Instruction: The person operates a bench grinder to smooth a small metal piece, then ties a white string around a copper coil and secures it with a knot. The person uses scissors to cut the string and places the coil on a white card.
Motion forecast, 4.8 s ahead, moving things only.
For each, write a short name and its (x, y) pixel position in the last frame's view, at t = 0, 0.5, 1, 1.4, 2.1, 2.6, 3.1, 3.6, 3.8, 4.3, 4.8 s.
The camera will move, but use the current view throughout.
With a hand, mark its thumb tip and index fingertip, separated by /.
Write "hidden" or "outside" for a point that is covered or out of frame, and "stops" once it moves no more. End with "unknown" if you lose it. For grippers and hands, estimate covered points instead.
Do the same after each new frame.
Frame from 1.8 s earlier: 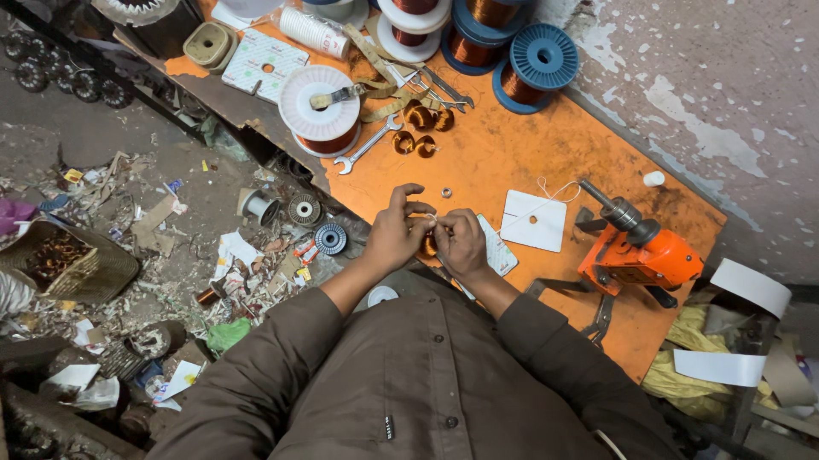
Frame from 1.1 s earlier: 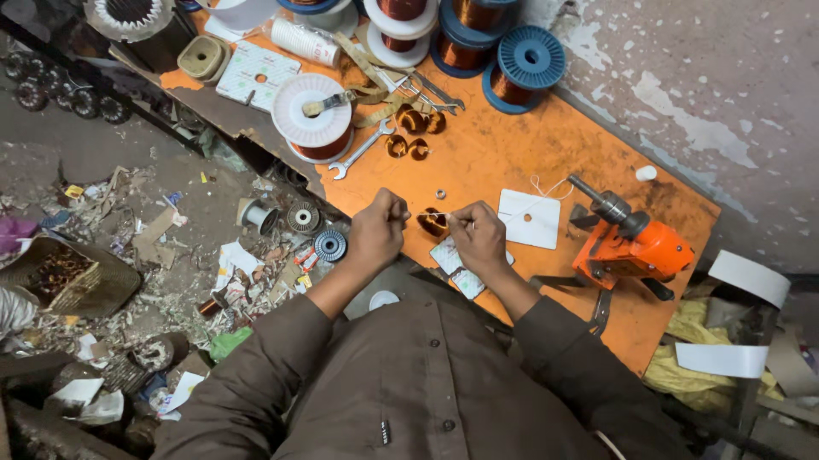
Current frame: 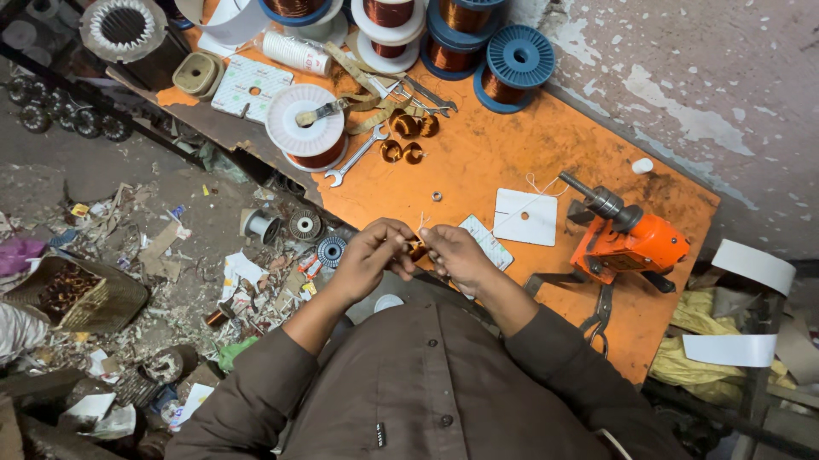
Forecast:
small copper wire coil: (417, 248) (426, 266) (428, 290) (418, 236) (440, 290) (429, 296) (441, 283) (438, 263) (433, 265) (427, 289) (430, 267)
long white string: (509, 215) (458, 261) (438, 280) (440, 251) (442, 264) (452, 271) (455, 259) (462, 248) (492, 226) stops
left hand: (396, 240)/(403, 245) (398, 244)/(400, 255) (419, 262)/(416, 273) (408, 250)/(411, 245) (440, 267)/(438, 267) (441, 262)/(443, 269) (449, 255)/(445, 253) (453, 268)/(446, 234) (442, 275)/(441, 255) (432, 274)/(432, 279) (427, 261)/(427, 262)
right hand: (424, 230)/(426, 250) (479, 250)/(471, 269) (472, 244)/(472, 269) (438, 266)/(440, 269) (443, 247)/(454, 248) (463, 242)/(471, 249) (460, 269)/(467, 252) (455, 257)/(455, 261) (452, 259)/(452, 261) (443, 260)/(446, 263) (517, 285)/(524, 281)

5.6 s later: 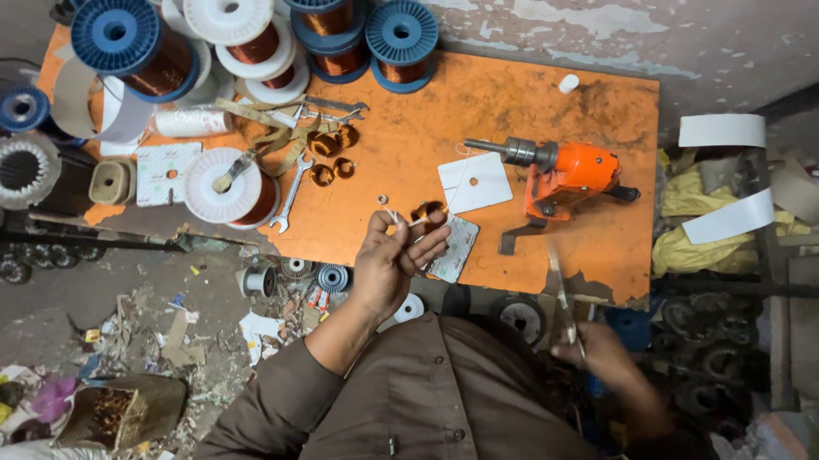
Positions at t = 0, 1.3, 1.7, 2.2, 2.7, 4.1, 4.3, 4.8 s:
small copper wire coil: (430, 215) (445, 210) (445, 213) (441, 210) (399, 226) hidden (320, 153) (320, 153)
long white string: (458, 185) (433, 235) (435, 240) (423, 238) (451, 190) (335, 156) (320, 46) (378, 148)
large metal scissors: (563, 304) (458, 288) (459, 287) (469, 288) (524, 279) (606, 253) (601, 249) (601, 246)
left hand: (401, 224)/(402, 226) (424, 243)/(427, 232) (427, 246)/(428, 238) (415, 242)/(420, 233) (391, 229)/(390, 231) (328, 174)/(331, 168) (318, 97)/(318, 83) (328, 286)/(318, 285)
right hand: (551, 354)/(562, 348) (527, 302)/(466, 306) (525, 311)/(468, 310) (532, 320)/(472, 317) (513, 322)/(529, 319) (592, 262)/(586, 266) (584, 261)/(577, 264) (567, 273)/(583, 267)

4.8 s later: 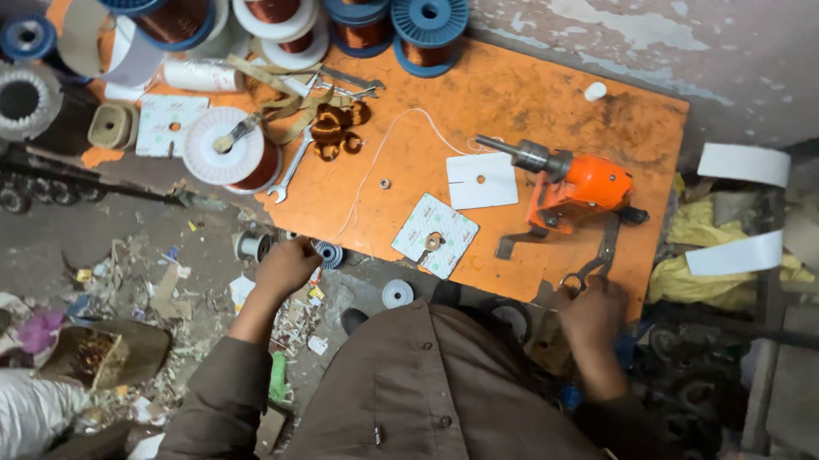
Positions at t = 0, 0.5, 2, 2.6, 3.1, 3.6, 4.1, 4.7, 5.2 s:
square card with green print: (435, 236) (408, 239) (552, 144) (486, 173) (491, 169) (470, 174) (469, 173) (480, 176) (489, 179)
plain white square card: (481, 180) (481, 180) (481, 180) (481, 180) (481, 180) (501, 179) (501, 186) (453, 185) (474, 120)
small white spacer tube: hidden hidden (600, 162) (506, 130) hidden hidden hidden hidden hidden
left hand: (320, 260)/(311, 258) (291, 285)/(273, 273) (497, 191)/(503, 155) (537, 205)/(538, 166) (551, 209)/(553, 171) (482, 201)/(480, 164) (484, 192)/(476, 164) (444, 201)/(444, 187) (463, 157)/(457, 150)
right hand: (561, 284)/(578, 280) (453, 277)/(437, 245) (608, 175)/(596, 145) (522, 134)/(501, 125) (575, 151)/(555, 150) (548, 164)/(543, 159) (537, 162)/(535, 159) (521, 162)/(523, 155) (515, 159)/(524, 152)

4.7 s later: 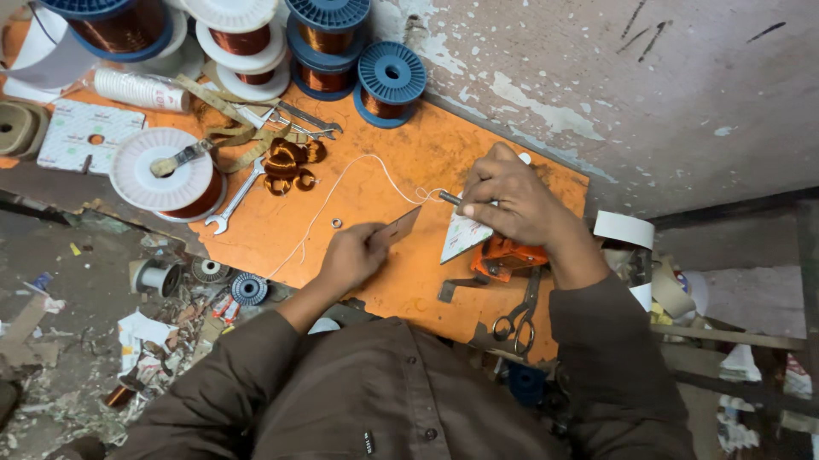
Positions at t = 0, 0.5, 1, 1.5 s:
square card with green print: (465, 234) (463, 230) (465, 228) (487, 203)
plain white square card: (397, 229) (426, 173) (463, 179) (473, 191)
left hand: (386, 243)/(387, 229) (411, 205)/(406, 197) (448, 222)/(446, 193) (463, 236)/(465, 201)
right hand: (465, 215)/(465, 209) (459, 212)/(467, 206) (459, 207)/(472, 202) (478, 230)/(506, 148)

